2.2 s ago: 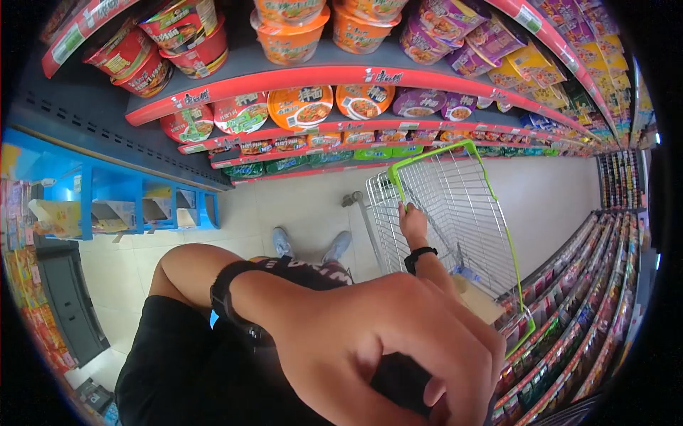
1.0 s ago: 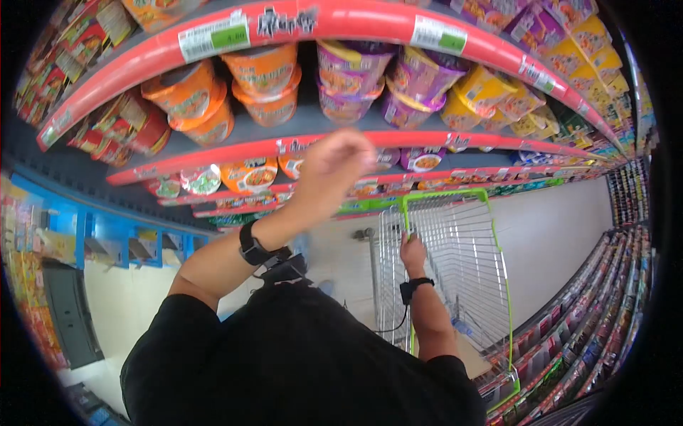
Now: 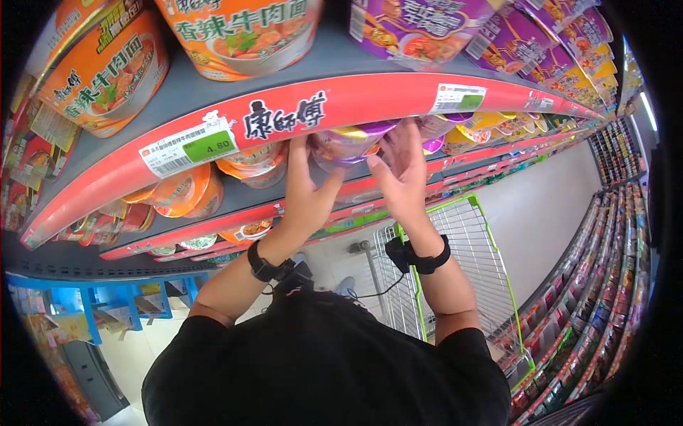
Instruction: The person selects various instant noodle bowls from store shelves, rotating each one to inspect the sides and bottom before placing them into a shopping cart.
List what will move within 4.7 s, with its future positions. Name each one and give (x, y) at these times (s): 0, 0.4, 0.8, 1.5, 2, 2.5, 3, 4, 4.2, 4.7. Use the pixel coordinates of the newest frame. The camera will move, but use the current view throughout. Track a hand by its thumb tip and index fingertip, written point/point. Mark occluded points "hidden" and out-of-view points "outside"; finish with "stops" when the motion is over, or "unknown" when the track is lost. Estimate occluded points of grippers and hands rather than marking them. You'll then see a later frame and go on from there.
purple instant noodle bowl: (350, 144) (354, 146) (364, 162) (471, 264) (481, 288) (467, 286) (446, 272) (449, 273) (455, 270) (448, 273)
left hand: (339, 171)/(309, 118) (343, 188)/(317, 136) (342, 210)/(317, 161) (440, 282)/(458, 244) (452, 299)/(478, 272) (459, 296)/(453, 242) (433, 254)/(435, 252) (446, 252)/(444, 238) (452, 266)/(448, 239) (443, 244)/(446, 241)
right hand: (371, 158)/(405, 109) (382, 190)/(409, 132) (403, 231)/(425, 178) (480, 283)/(500, 256) (486, 300)/(497, 276) (484, 301)/(486, 270) (467, 291)/(465, 270) (479, 272)/(454, 264) (480, 271)/(458, 263) (469, 275)/(445, 276)

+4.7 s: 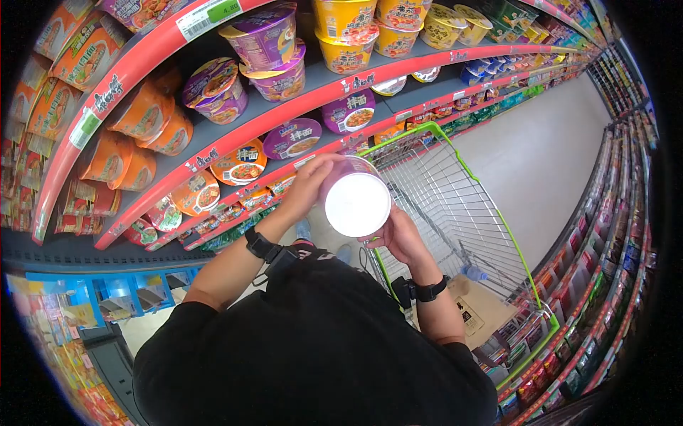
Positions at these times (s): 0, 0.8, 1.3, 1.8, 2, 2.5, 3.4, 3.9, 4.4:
purple instant noodle bowl: (355, 197) (384, 179) (384, 198) (382, 201) (384, 194) (376, 193) (377, 204) (382, 210) (382, 210)
purple instant noodle bowl: (261, 37) (261, 37) (261, 37) (261, 37) (261, 37) (261, 37) (264, 35) (267, 35) (320, 99)
left hand: (330, 161)/(344, 160) (358, 179)/(357, 158) (374, 188)/(375, 173) (367, 191)/(368, 175) (349, 185)/(350, 167) (252, 90)/(219, 61) (266, 48)/(226, 22) (275, 53)/(239, 26) (323, 146)/(287, 97)
right hand: (392, 198)/(365, 205) (400, 204)/(404, 179) (403, 207)/(407, 208) (402, 203)/(406, 207) (403, 195)/(405, 201) (384, 194)/(386, 196) (388, 211)/(385, 212) (405, 205)/(400, 204) (403, 194)/(398, 192)

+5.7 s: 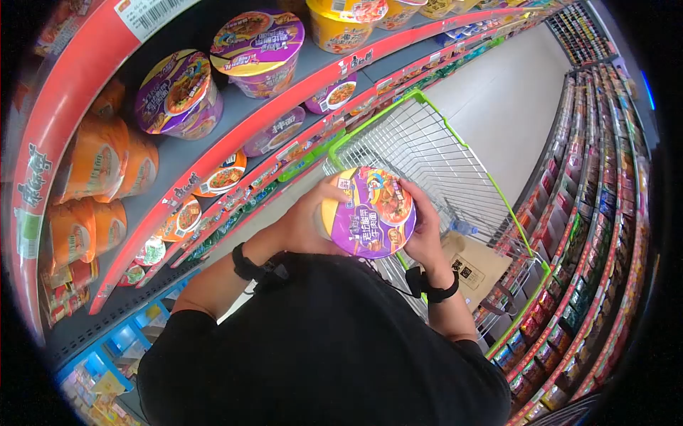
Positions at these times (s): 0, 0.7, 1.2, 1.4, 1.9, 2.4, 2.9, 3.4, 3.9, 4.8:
purple instant noodle bowl: (368, 212) (369, 214) (365, 225) (353, 198) (345, 191) (341, 229) (347, 229) (347, 206) (349, 198) (362, 183)
left hand: (347, 254)/(348, 200) (346, 256)/(346, 200) (341, 239)/(346, 193) (318, 173)/(345, 171) (305, 165)/(340, 167) (317, 199)/(340, 183) (321, 192)/(344, 182) (314, 177)/(334, 168) (311, 185)/(308, 184) (329, 186)/(319, 180)
right hand: (383, 223)/(399, 181) (390, 220)/(401, 185) (392, 227)/(402, 187) (385, 229)/(397, 183) (365, 228)/(385, 179) (371, 225)/(365, 193) (379, 216)/(369, 189) (391, 214)/(381, 181) (392, 209)/(385, 175) (378, 198)/(392, 164)

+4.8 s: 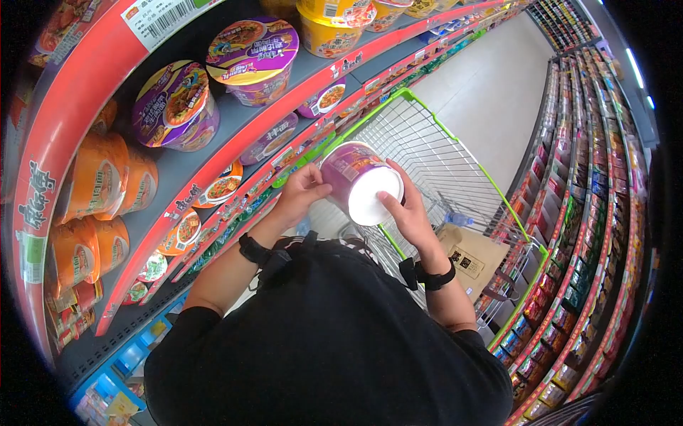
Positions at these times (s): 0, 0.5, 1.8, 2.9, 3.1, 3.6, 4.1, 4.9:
purple instant noodle bowl: (362, 183) (357, 185) (386, 183) (378, 225) (379, 218) (397, 214) stops
left hand: (330, 188)/(319, 183) (322, 184)/(313, 182) (382, 171)/(369, 147) (405, 209)/(403, 206) (402, 208)/(396, 203) (362, 165)/(360, 152) (266, 141)/(235, 109) (265, 112)/(214, 88)
right hand: (379, 196)/(389, 162) (371, 211)/(383, 166) (437, 195)/(432, 176) (408, 217)/(402, 217) (404, 216)/(398, 216) (394, 200)/(387, 198) (362, 103)/(341, 87) (303, 54)/(302, 43)

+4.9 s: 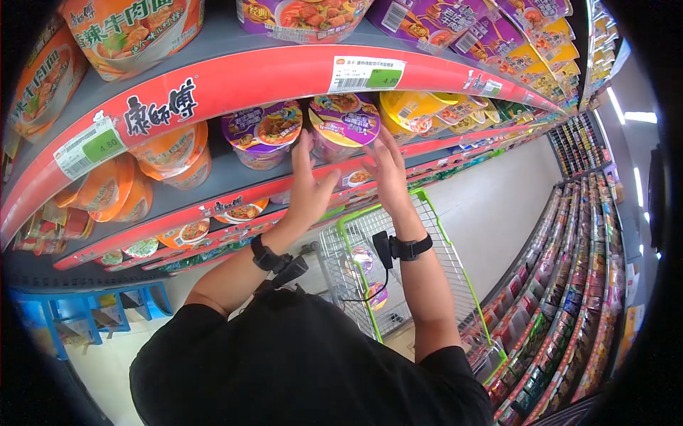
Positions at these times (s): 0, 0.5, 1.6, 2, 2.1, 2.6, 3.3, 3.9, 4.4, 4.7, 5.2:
purple instant noodle bowl: (344, 126) (364, 163) (407, 257) (398, 262) (396, 261) (399, 257) (368, 255) (382, 249) (428, 267) (418, 285) (400, 302)
left hand: (335, 169)/(304, 130) (331, 187)/(324, 157) (370, 263)/(384, 222) (363, 271)/(380, 225) (363, 276)/(381, 226) (362, 258)/(372, 203) (368, 208)/(378, 214) (384, 215)/(382, 202) (423, 263)/(417, 237) (409, 280)/(410, 268) (404, 301)/(397, 290)
right hand: (379, 140)/(377, 129) (417, 188)/(394, 178) (428, 291)/(435, 269) (429, 282)/(428, 269) (429, 280)/(427, 268) (435, 276)/(441, 252) (394, 280)/(382, 290) (410, 263)/(386, 268) (430, 292)/(438, 272) (423, 301)/(419, 292) (401, 310)/(396, 305)

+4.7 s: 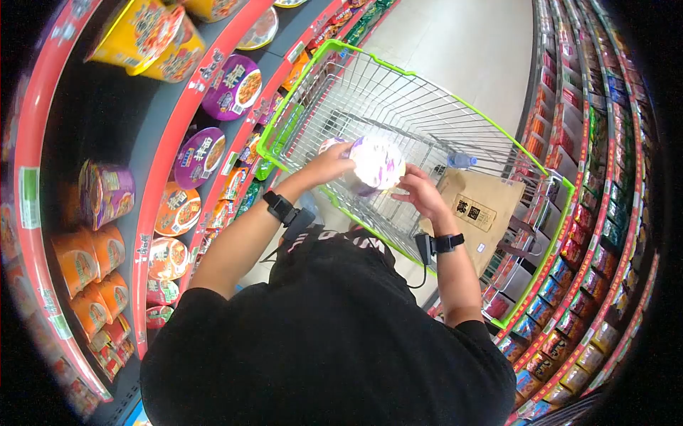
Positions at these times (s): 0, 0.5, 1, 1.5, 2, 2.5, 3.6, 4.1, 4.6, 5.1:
purple instant noodle bowl: (376, 165) (391, 182) (386, 177) (303, 236) (303, 236) (303, 236) hidden hidden hidden hidden
purple instant noodle bowl: (107, 193) (107, 193) (107, 193) (107, 193) (107, 193) (130, 173) (253, 178) (234, 180) (237, 178) (239, 176)
left hand: (359, 166)/(360, 145) (392, 180)/(383, 168) (353, 172)/(352, 163) (161, 224)/(144, 214) (110, 234)/(97, 227) (130, 235)/(108, 215) (220, 209)/(206, 165) (206, 215)/(188, 172) (208, 210)/(191, 170) (211, 207)/(195, 170)
right hand: (402, 178)/(394, 166) (401, 188)/(399, 181) (399, 179)/(403, 171) (244, 181)/(235, 168) (112, 205)/(107, 171) (134, 188)/(134, 160) (273, 213)/(282, 161) (246, 225)/(246, 161) (251, 223)/(253, 160) (257, 221)/(254, 161)

